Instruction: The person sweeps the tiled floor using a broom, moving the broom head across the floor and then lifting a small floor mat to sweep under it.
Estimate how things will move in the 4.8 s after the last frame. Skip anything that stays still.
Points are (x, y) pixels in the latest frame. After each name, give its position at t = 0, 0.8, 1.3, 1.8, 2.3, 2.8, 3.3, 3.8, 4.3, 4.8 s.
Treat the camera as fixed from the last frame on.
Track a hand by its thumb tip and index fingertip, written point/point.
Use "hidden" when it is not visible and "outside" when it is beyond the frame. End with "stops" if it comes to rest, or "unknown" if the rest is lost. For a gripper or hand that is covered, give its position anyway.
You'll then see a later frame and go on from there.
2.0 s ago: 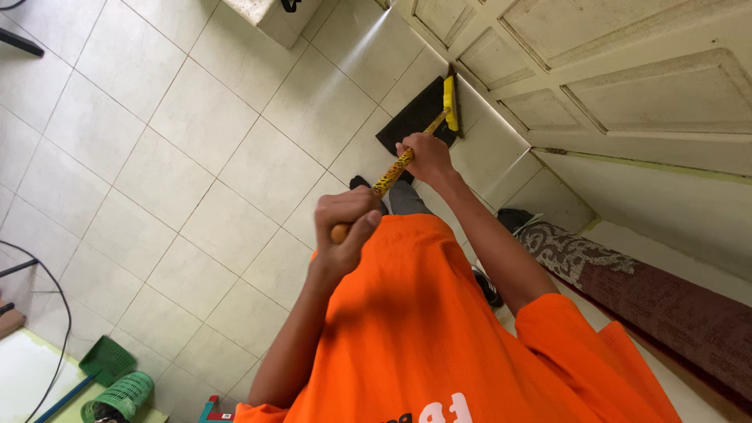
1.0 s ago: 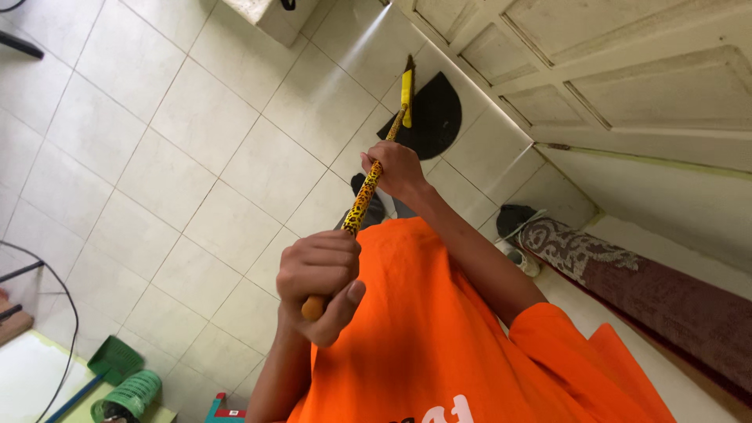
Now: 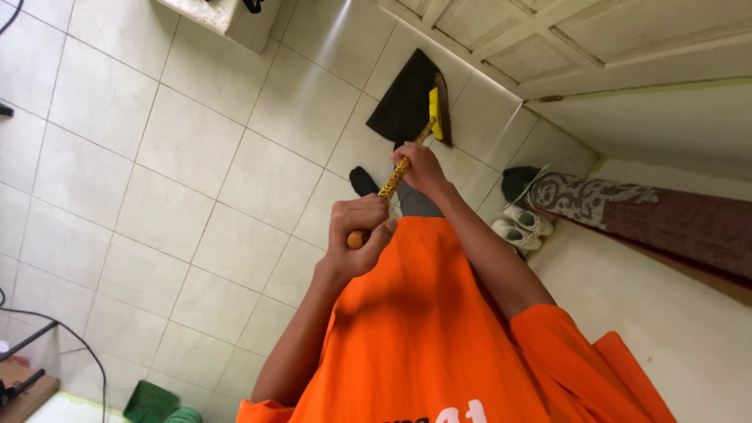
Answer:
yellow broom with leopard-print handle: (396, 176) (380, 179) (346, 186) (326, 189) (332, 187) (381, 162) (346, 163) (318, 175) (326, 176) (393, 175)
left hand: (390, 220)/(368, 236) (370, 226)/(348, 241) (334, 253)/(306, 261) (325, 291)/(289, 300) (307, 306)/(280, 310) (364, 225)/(348, 234) (333, 219)/(319, 235) (308, 253)/(290, 271) (313, 287)/(289, 303) (383, 273)/(350, 278)
right hand: (390, 152)/(404, 163) (378, 152)/(390, 164) (342, 154)/(357, 167) (314, 155)/(333, 167) (327, 150)/(345, 161) (377, 140)/(395, 149) (343, 137)/(360, 144) (311, 148)/(332, 156) (317, 148)/(341, 156) (380, 149)/(394, 155)

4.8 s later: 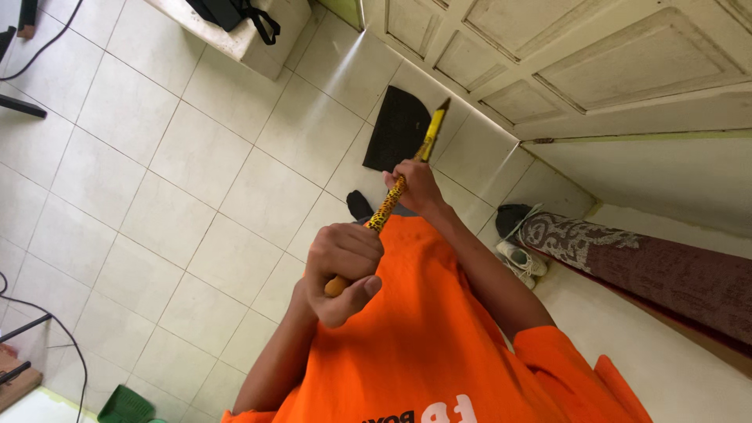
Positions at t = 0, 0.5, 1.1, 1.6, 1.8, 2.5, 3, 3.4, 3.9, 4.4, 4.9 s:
yellow broom with leopard-print handle: (392, 196) (408, 203) (424, 206) (436, 219) (439, 225) (435, 225) (407, 212) (320, 211) (264, 181) (249, 149) (264, 167)
left hand: (369, 279)/(339, 280) (371, 285)/(341, 286) (406, 282)/(371, 279) (433, 284)/(397, 280) (441, 289)/(406, 285) (435, 300)/(402, 297) (419, 301)/(403, 252) (348, 183)/(354, 178) (270, 154)/(284, 175) (268, 131)/(267, 145) (292, 153)/(287, 150)
right hand: (384, 174)/(398, 181) (397, 182)/(418, 193) (410, 182)/(429, 196) (418, 197)/(436, 212) (421, 201)/(439, 215) (415, 201)/(435, 215) (387, 198)/(402, 208) (327, 196)/(336, 194) (345, 183)/(349, 170) (366, 188)/(368, 184) (370, 185)/(371, 183)

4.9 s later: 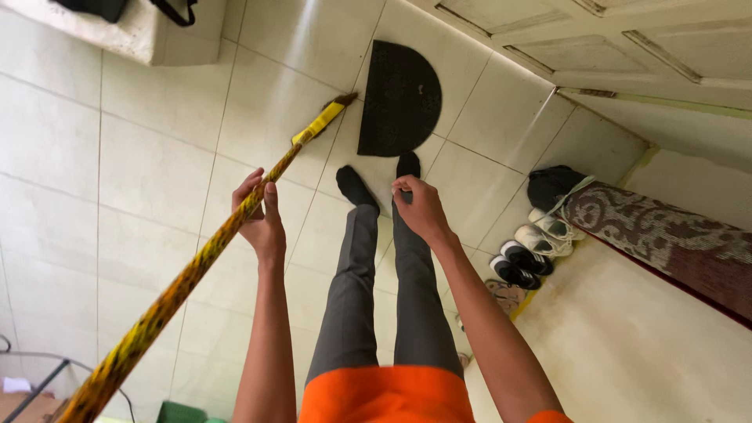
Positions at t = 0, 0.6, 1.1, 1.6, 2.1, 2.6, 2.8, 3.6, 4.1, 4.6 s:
yellow broom with leopard-print handle: (235, 221) (248, 198) (256, 179) (268, 161) (276, 146) (276, 123) (273, 127) (268, 119) (269, 106) (249, 141)
black oval floor mat: (399, 99) (399, 99) (399, 99) (399, 99) (399, 99) (399, 99) (397, 105) (381, 109) (357, 108) (386, 86)
left hand: (270, 186)/(260, 180) (299, 160)/(289, 150) (289, 153)/(290, 157) (301, 141)/(300, 151) (298, 130)/(292, 135) (295, 116)/(294, 123) (297, 119)/(293, 123) (306, 120)/(312, 133) (304, 123)/(309, 135) (298, 133)/(303, 147)
right hand: (393, 191)/(394, 185) (399, 179)/(398, 177) (402, 168)/(400, 169) (411, 163)/(410, 162) (410, 161)/(419, 154) (412, 155)/(433, 152) (411, 153)/(434, 150) (409, 159)/(408, 156) (381, 160)/(387, 151) (405, 143)/(413, 132)

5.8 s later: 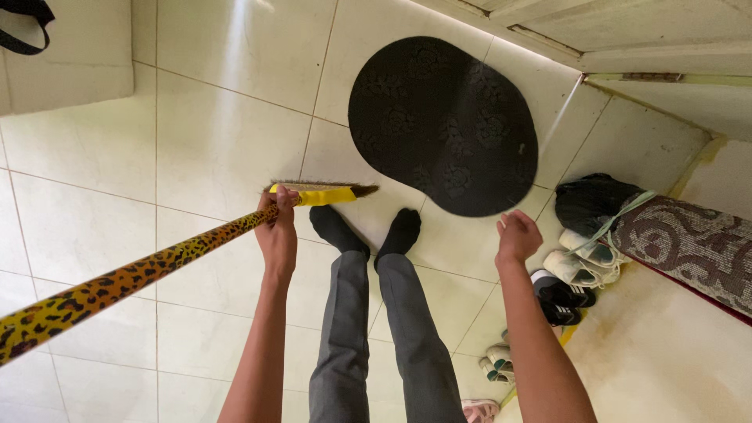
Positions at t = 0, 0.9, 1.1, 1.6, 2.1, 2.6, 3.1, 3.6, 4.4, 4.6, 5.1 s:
yellow broom with leopard-print handle: (206, 242) (191, 290) (172, 303) (133, 389) (84, 373) outside (259, 415) hidden hidden hidden hidden
left hand: (281, 190)/(295, 198) (289, 216)/(301, 221) (296, 225)/(308, 223) (347, 281)/(344, 238) (349, 306)/(325, 246) unknown
right hand: (512, 217)/(513, 212) (376, 207)/(373, 195) (354, 228)/(347, 210) (283, 360)/(237, 346) (305, 404)/(290, 382) (407, 418)/(407, 388) (412, 389)/(419, 351) (442, 329)/(440, 317) outside outside outside

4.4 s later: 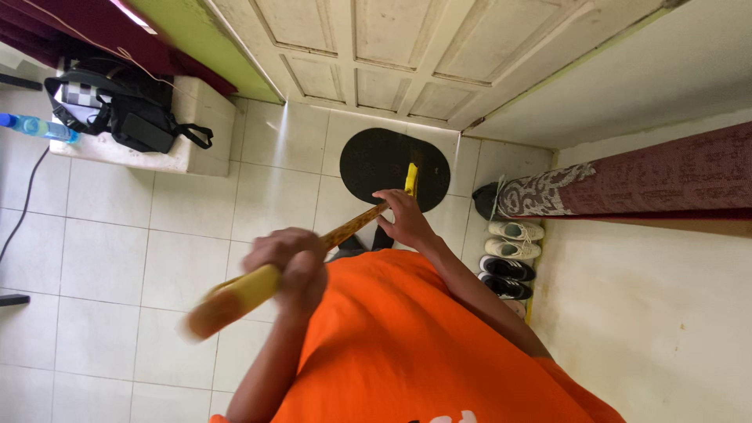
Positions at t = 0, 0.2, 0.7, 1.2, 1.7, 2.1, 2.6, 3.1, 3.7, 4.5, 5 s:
yellow broom with leopard-print handle: (358, 222) (358, 217) (361, 229) (364, 221) (406, 210) (430, 203) (425, 197) (415, 194) (391, 194) (400, 202) (406, 207)
left hand: (308, 249)/(288, 269) (333, 245)/(312, 263) (342, 264)/(322, 272) (339, 291)/(333, 275) (364, 262)/(384, 255) (410, 211)/(414, 238) (386, 203)/(403, 232) (382, 195)/(390, 232) (380, 204)/(381, 240) (367, 229)/(370, 257) (393, 218)/(385, 246)
right hand: (378, 217)/(377, 195) (373, 218)/(372, 190) (374, 222)/(366, 206) (376, 217)/(372, 205) (411, 200)/(409, 192) (441, 199)/(432, 188) (411, 189)/(418, 183) (404, 179)/(404, 179) (375, 174)/(376, 173) (396, 186)/(397, 185) (403, 194)/(403, 194)

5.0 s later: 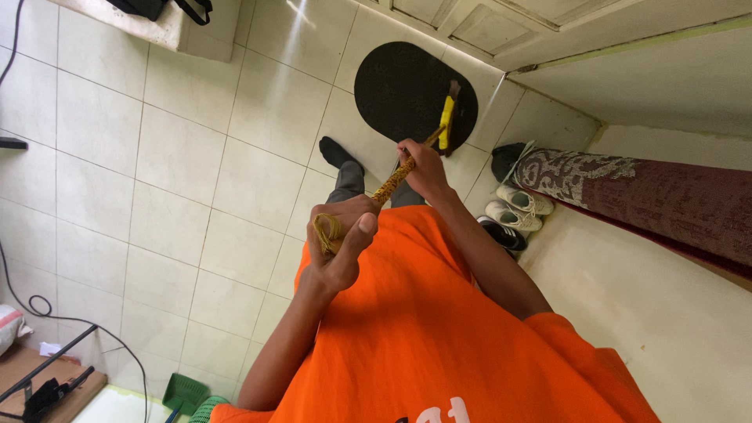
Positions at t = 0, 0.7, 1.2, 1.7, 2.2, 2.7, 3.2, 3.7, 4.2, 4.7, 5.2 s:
yellow broom with leopard-print handle: (395, 179) (360, 177) (410, 140) (451, 106) (420, 110) (375, 122) (334, 128) (325, 131) (358, 126) (319, 133) (298, 144)
left hand: (367, 214)/(352, 241) (344, 248)/(321, 274) (450, 177)/(422, 213) (526, 103)/(497, 147) (426, 111)/(414, 149) (361, 124)/(355, 160) (323, 158)/(312, 191) (274, 183)/(277, 207) (304, 135)/(314, 167) (275, 157)/(286, 195) (296, 177)/(303, 210)
right hand: (399, 152)/(399, 151) (356, 143)/(358, 141) (393, 130)/(398, 123) (436, 112)/(440, 108) (422, 117)/(429, 95) (385, 116)/(386, 113) (341, 120)/(341, 110) (343, 119)/(342, 117) (377, 110)/(379, 108) (330, 123)/(334, 120) (302, 125)/(306, 123)

